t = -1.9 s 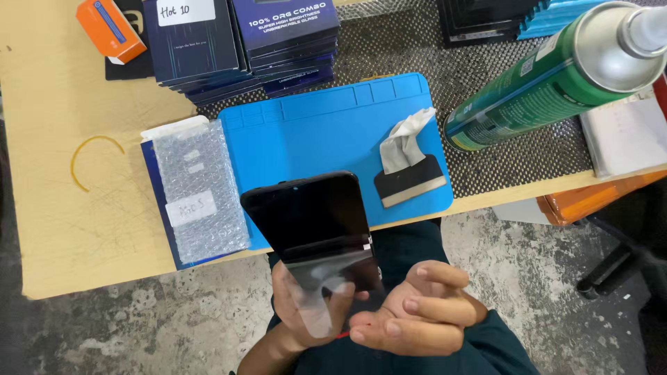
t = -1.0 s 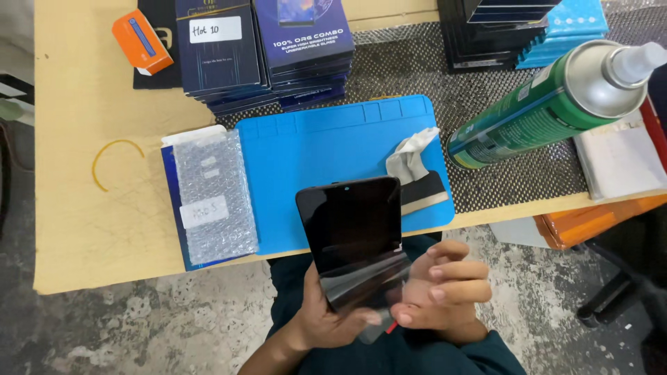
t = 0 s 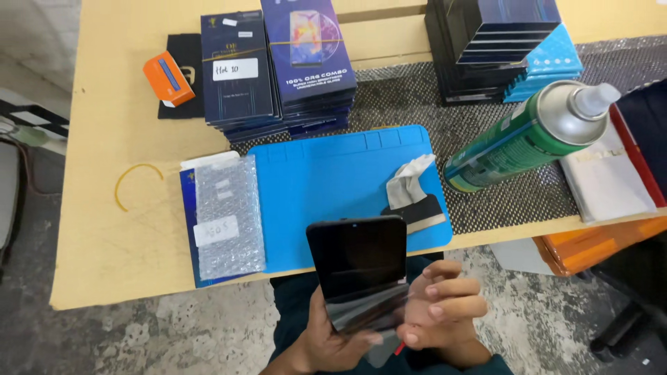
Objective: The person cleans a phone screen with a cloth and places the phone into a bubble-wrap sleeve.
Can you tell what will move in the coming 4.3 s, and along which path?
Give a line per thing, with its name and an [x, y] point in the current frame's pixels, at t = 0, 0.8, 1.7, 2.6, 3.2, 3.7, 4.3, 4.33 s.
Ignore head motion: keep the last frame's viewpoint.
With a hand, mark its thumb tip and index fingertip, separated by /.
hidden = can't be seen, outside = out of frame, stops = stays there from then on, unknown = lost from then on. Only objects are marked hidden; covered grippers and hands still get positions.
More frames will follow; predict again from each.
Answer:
black phone screen: [361, 273] [356, 248] [319, 179] [317, 181] [331, 187] stops
clear protective film with red tab: [373, 316] [372, 291] [413, 272] [409, 272] [408, 243] stops
left hand: [373, 335]/[332, 275] [379, 323]/[339, 255] [343, 245]/[286, 195] [339, 246]/[290, 195] [349, 243]/[303, 192] stops
right hand: [407, 332]/[408, 335] [415, 314]/[412, 312] [460, 267]/[477, 264] [452, 259]/[464, 259] [464, 255]/[459, 238] [457, 244]/[457, 234] stops

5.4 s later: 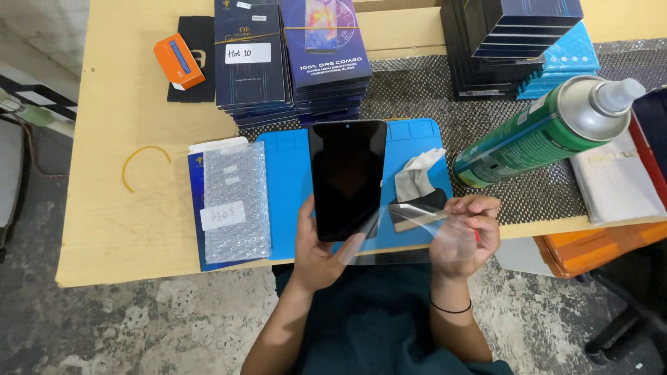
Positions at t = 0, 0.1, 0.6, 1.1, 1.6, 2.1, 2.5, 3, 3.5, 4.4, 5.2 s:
black phone screen: [347, 180] [346, 180] [344, 177] [332, 167] [330, 167] [328, 164] [348, 167] [355, 171] [349, 185] [339, 189] [339, 189]
clear protective film with red tab: [409, 233] [409, 233] [412, 234] [334, 256] [326, 255] [323, 261] [358, 184] [362, 168] [348, 183] [341, 187] [340, 186]
black squeegee with felt edge: [419, 209] [419, 209] [419, 209] [419, 209] [419, 209] [419, 209] [419, 209] [419, 209] [419, 209] [424, 214] [379, 202]
left hand: [358, 237]/[321, 186] [358, 237]/[321, 185] [359, 236]/[318, 184] [336, 230]/[307, 187] [338, 225]/[302, 181] [340, 229]/[308, 186] [352, 229]/[324, 182] [354, 229]/[332, 181] [357, 236]/[331, 191] [338, 164]/[320, 137] [333, 145]/[326, 142]
right hand: [469, 238]/[466, 224] [469, 237]/[466, 223] [466, 240]/[463, 231] [319, 318]/[309, 316] [286, 326]/[279, 317] [290, 330]/[284, 322] [398, 158]/[396, 166] [379, 115]/[379, 123] [409, 180]/[405, 168] [407, 227]/[430, 178] [381, 201]/[371, 208]

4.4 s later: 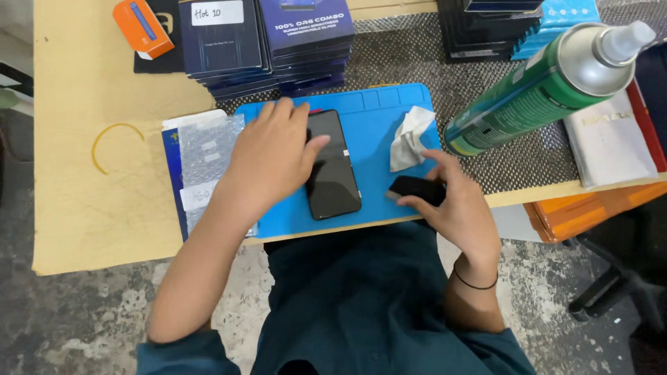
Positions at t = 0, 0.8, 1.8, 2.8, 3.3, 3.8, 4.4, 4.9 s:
black squeegee with felt edge: [417, 190] [363, 176] [357, 180] [346, 188] [335, 195] [334, 203] [329, 203] [323, 198]
left hand: [326, 139]/[305, 110] [320, 119]/[312, 117] [325, 107]/[322, 87] [327, 104]/[321, 97] [326, 106]/[321, 96] [325, 105]/[322, 89] stops
right hand: [400, 203]/[423, 152] [372, 177]/[361, 185] [366, 183]/[350, 199] [348, 197]/[333, 202] [345, 205]/[326, 207] [342, 223]/[328, 217] [339, 224]/[328, 218] [334, 211]/[323, 206]

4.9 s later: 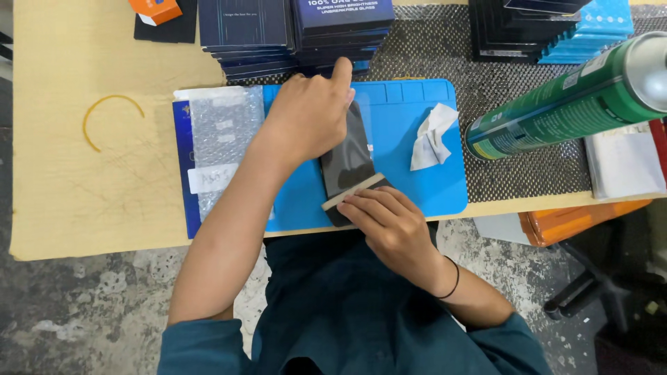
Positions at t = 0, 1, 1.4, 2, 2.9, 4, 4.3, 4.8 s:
clear protective film with red tab: [348, 154] [346, 142] [343, 146] [346, 146] [345, 145] [346, 139] stops
black squeegee with felt edge: [359, 200] [351, 170] [345, 186] [335, 182] [340, 174] [336, 163] [333, 154] [335, 160]
left hand: [346, 93]/[345, 79] [344, 108]/[342, 78] [345, 106]/[340, 89] [343, 107]/[340, 90] [345, 107]/[340, 89] [347, 107]/[340, 90] [344, 107]/[339, 91] [343, 109]/[337, 95]
right hand: [351, 210]/[340, 203] [355, 178]/[334, 171] [342, 201]/[325, 191] [330, 193]/[319, 184] [336, 182]/[321, 174] [325, 173]/[313, 161] [318, 161]/[309, 151] [327, 169]/[316, 159]

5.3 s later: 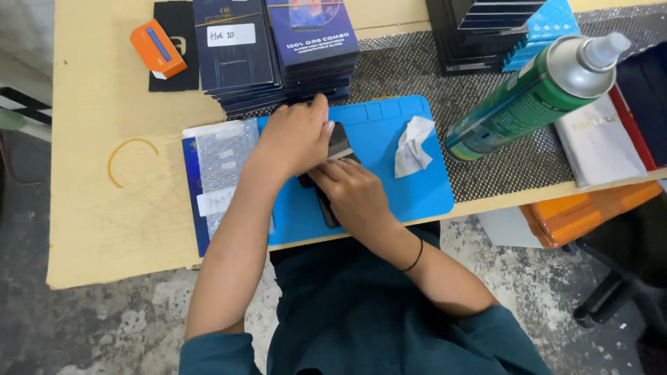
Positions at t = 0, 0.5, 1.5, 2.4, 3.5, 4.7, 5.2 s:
clear protective film with red tab: [337, 149] [331, 176] stops
black squeegee with felt edge: [330, 166] [335, 140] [396, 165] [378, 189] stops
white cleaning cloth: [414, 147] [414, 147] [414, 147] [413, 148] [599, 63] [569, 89] [421, 164]
left hand: [328, 133]/[321, 122] [328, 105]/[315, 107] [356, 202]/[329, 181] [375, 217]/[321, 190] [319, 182]/[296, 176] [334, 210]/[310, 191] [353, 233]/[313, 207]
right hand: [322, 172]/[307, 167] [327, 153]/[316, 156] [403, 162]/[394, 138] [430, 157]/[422, 136] [646, 44]/[644, 9] [594, 41]/[606, 35] [336, 191]/[331, 191]

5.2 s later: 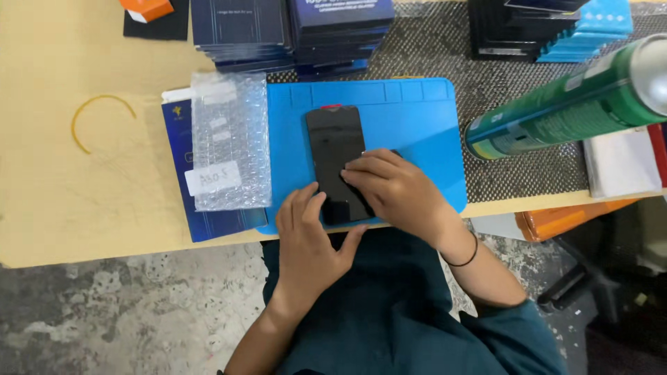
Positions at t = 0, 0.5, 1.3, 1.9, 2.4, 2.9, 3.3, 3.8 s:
white cleaning cloth: [461, 161] [337, 199] [324, 193] [329, 195] [333, 197] [327, 172] [329, 156] [311, 142]
left hand: [365, 227]/[325, 195] [349, 223]/[316, 186] [333, 226]/[310, 184] [350, 242]/[316, 184] [359, 237]/[318, 181] [359, 233]/[314, 184] [360, 231]/[312, 183] [357, 226]/[310, 179]
right hand: [353, 180]/[347, 178] [350, 202]/[337, 209] [333, 208]/[318, 199] [341, 209]/[323, 213] [344, 204]/[331, 207] [351, 183]/[324, 176] [340, 161]/[320, 164] [331, 144]/[305, 148]

